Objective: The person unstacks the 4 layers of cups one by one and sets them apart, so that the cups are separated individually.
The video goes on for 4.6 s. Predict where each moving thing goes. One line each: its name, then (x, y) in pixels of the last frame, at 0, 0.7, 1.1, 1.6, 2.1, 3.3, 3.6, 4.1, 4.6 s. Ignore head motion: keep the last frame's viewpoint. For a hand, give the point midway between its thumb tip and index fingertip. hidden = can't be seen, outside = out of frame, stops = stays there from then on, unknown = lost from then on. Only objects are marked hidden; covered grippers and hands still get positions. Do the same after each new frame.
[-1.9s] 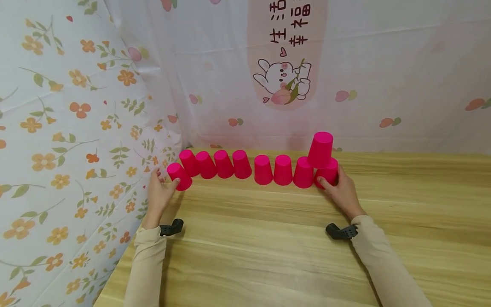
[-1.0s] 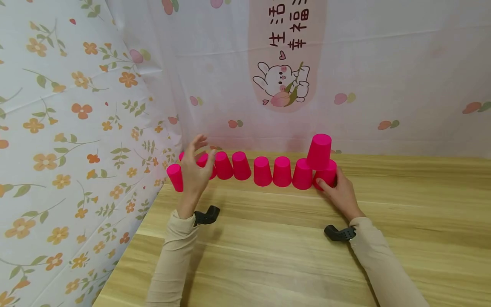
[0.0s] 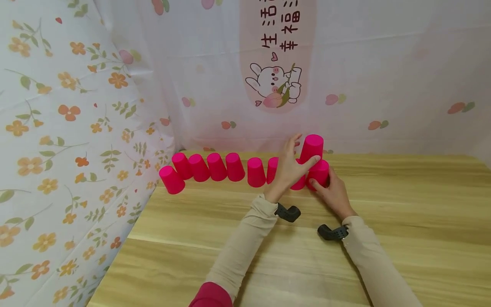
pink plastic cup: (311, 151) (304, 150) (269, 151) (219, 160) (195, 177) (187, 182) stops
left hand: (314, 145) (308, 146) (273, 148) (224, 158) (195, 173) (187, 179) (186, 179) (186, 175) (185, 170)

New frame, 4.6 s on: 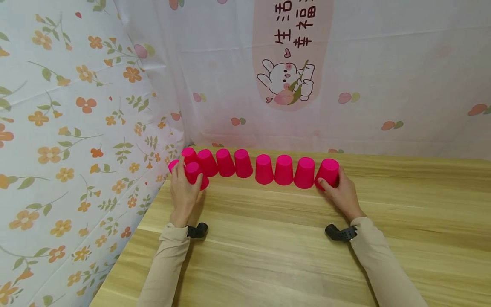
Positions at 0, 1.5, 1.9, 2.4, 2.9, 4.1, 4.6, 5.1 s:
pink plastic cup: (264, 169) (268, 169) (268, 169) (262, 172) (236, 175) (217, 177) (217, 176) (214, 173)
left hand: (194, 165) (264, 163) (266, 164) (259, 167) (234, 170) (214, 171) (212, 168) (240, 164)

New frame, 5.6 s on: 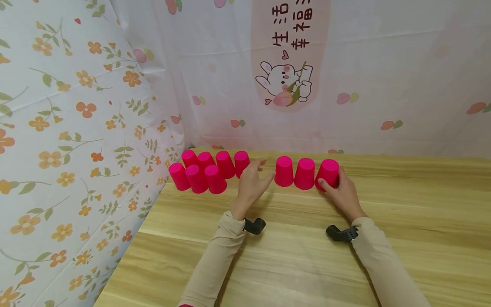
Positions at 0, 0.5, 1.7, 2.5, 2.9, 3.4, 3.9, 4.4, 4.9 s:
pink plastic cup: (284, 171) (284, 170) (257, 176) (232, 179) (234, 180) (231, 177) stops
left hand: (274, 166) (284, 164) (256, 172) (231, 175) (232, 176) (235, 168) (263, 177) (288, 176) (305, 167)

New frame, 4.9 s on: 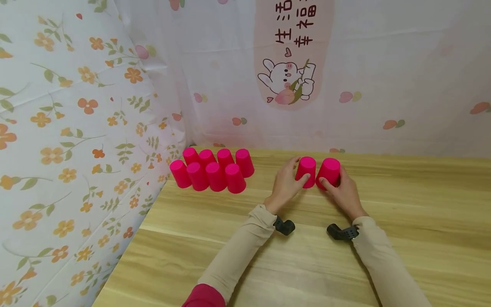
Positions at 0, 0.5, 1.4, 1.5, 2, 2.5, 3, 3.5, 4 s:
pink plastic cup: (306, 171) (305, 171) (278, 177) (275, 179) (261, 182) (257, 180) stops
pink plastic cup: (329, 172) (329, 172) (329, 172) (329, 172) (329, 172) (329, 172) (328, 173) (314, 174) (282, 168)
left hand: (307, 165) (307, 165) (281, 174) (277, 175) (262, 178) (256, 177) (256, 179) (253, 179) (249, 188)
right hand: (329, 173) (329, 173) (330, 173) (330, 173) (330, 173) (329, 172) (328, 173) (317, 174) (284, 170)

